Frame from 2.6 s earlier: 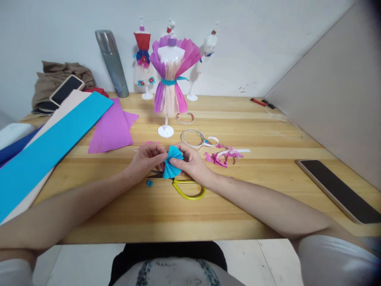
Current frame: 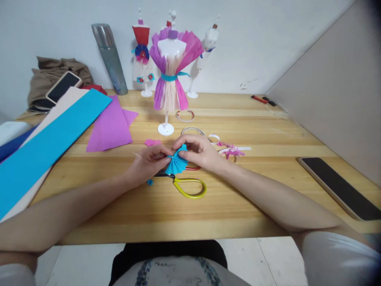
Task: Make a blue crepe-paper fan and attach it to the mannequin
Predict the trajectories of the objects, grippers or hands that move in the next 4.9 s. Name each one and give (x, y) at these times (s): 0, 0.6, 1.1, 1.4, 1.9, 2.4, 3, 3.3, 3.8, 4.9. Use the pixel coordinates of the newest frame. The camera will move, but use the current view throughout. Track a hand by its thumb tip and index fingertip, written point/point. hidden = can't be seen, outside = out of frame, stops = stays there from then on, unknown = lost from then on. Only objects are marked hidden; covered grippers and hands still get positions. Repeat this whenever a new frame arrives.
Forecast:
blue pleated crepe-paper fan: (176, 162) (178, 164) (177, 164) (175, 164) (172, 160) (174, 158) (167, 145) (168, 146) (170, 142) (174, 146)
left hand: (177, 161)/(172, 158) (177, 164)/(171, 160) (176, 163)/(171, 159) (176, 160)/(169, 156) (170, 154)/(165, 151) (173, 155)/(169, 153) (167, 144)/(161, 145) (169, 147)/(162, 147) (171, 149)/(164, 146) (171, 152)/(164, 148)
right hand: (177, 155)/(176, 154) (180, 153)/(177, 152) (179, 158)/(178, 157) (178, 157)/(181, 156) (179, 153)/(182, 152) (179, 151)/(175, 147) (167, 165)/(173, 160) (162, 169)/(170, 158) (172, 152)/(171, 153) (172, 146)/(177, 150)

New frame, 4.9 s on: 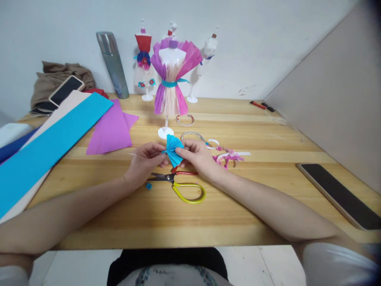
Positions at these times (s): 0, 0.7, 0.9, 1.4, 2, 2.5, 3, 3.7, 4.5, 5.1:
blue pleated crepe-paper fan: (174, 150) (175, 148) (172, 149) (171, 150) (171, 151) (171, 151) (169, 150) (171, 150) (171, 145) (167, 108)
left hand: (170, 156)/(164, 152) (157, 147)/(156, 141) (153, 145)/(154, 139) (149, 141)/(150, 134) (153, 146)/(160, 145) (164, 153)/(163, 156) (163, 155)/(164, 156) (162, 154)/(162, 158) (161, 149)/(161, 152) (154, 106)/(158, 108)
right hand: (171, 150)/(176, 154) (174, 147)/(179, 152) (172, 148)/(180, 154) (174, 150)/(170, 148) (181, 147)/(171, 144) (180, 150)/(171, 149) (177, 152)/(169, 153) (168, 175)/(163, 177) (167, 177)/(158, 174) (167, 177)/(160, 177)

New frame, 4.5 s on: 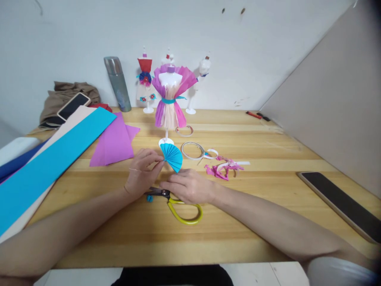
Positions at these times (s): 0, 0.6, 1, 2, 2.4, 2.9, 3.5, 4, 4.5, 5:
blue pleated crepe-paper fan: (172, 156) (168, 123) (166, 122) (167, 121) (168, 120) (166, 120) (182, 148) (184, 157) (190, 152) (185, 152)
left hand: (162, 160)/(162, 163) (156, 121)/(159, 123) (157, 113)/(160, 118) unknown
right hand: (169, 188)/(160, 185) (168, 188)/(161, 188) (169, 189)/(161, 188) (167, 190)/(161, 188) (168, 190)/(161, 188) (168, 190)/(161, 188) (199, 142)/(195, 136) (180, 157)/(179, 145) (183, 153)/(182, 142) (185, 150)/(186, 146)

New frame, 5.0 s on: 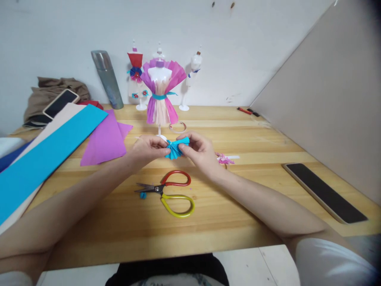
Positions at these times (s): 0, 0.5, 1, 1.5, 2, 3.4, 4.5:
blue pleated crepe-paper fan: (177, 148) (174, 149) (172, 155) (171, 156) (171, 158) (153, 143) (166, 159)
left hand: (177, 154)/(169, 151) (177, 151)/(170, 152) (179, 156)/(170, 156) (177, 155)/(168, 157) (176, 152)/(167, 160) (157, 137)/(149, 145) (170, 155)/(163, 162)
right hand: (177, 146)/(178, 142) (175, 149)/(176, 146) (177, 147)/(176, 149) (173, 151)/(175, 154) (174, 149)/(176, 154) (166, 164)/(163, 166) (169, 154)/(173, 154)

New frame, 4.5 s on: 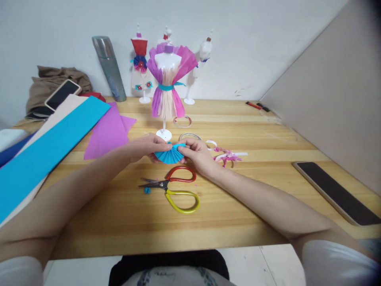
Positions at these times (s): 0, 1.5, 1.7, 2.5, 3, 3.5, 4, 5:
blue pleated crepe-paper fan: (170, 154) (166, 162) stops
small pink paper flower: hidden (152, 149) (152, 149) (152, 149) (155, 146) (173, 151) (173, 151) (171, 160)
left hand: (176, 150)/(167, 157) (154, 125)/(147, 136) (156, 139)/(155, 142) (150, 145)/(149, 146) (153, 145)/(154, 147) (178, 154)/(174, 151) (172, 152)/(174, 149) (168, 152)/(164, 157)
right hand: (174, 149)/(178, 149) (177, 154)/(168, 149) (180, 149)/(172, 146) (180, 150)/(172, 149) (179, 151)/(171, 150) (172, 153)/(174, 157) (173, 153)/(175, 157) (176, 162)/(180, 165)

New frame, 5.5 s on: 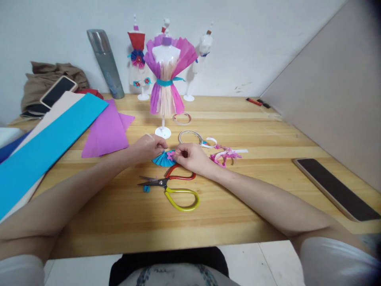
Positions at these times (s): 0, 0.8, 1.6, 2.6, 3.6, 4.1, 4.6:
blue pleated crepe-paper fan: (164, 159) (170, 152) (174, 141) (171, 142) (169, 146) stops
small pink paper flower: (170, 155) (171, 150) (173, 146) (170, 150) (166, 160) stops
left hand: (161, 149)/(165, 151) (164, 149)/(164, 149) (169, 145)/(167, 148) (166, 148)/(165, 149) (156, 145)/(157, 149) (154, 140)/(153, 146) (159, 139)/(157, 142)
right hand: (173, 157)/(179, 161) (173, 151)/(179, 157) (175, 146)/(180, 153) (173, 150)/(179, 156) (171, 160)/(175, 165) (171, 157)/(169, 163) (175, 150)/(175, 156)

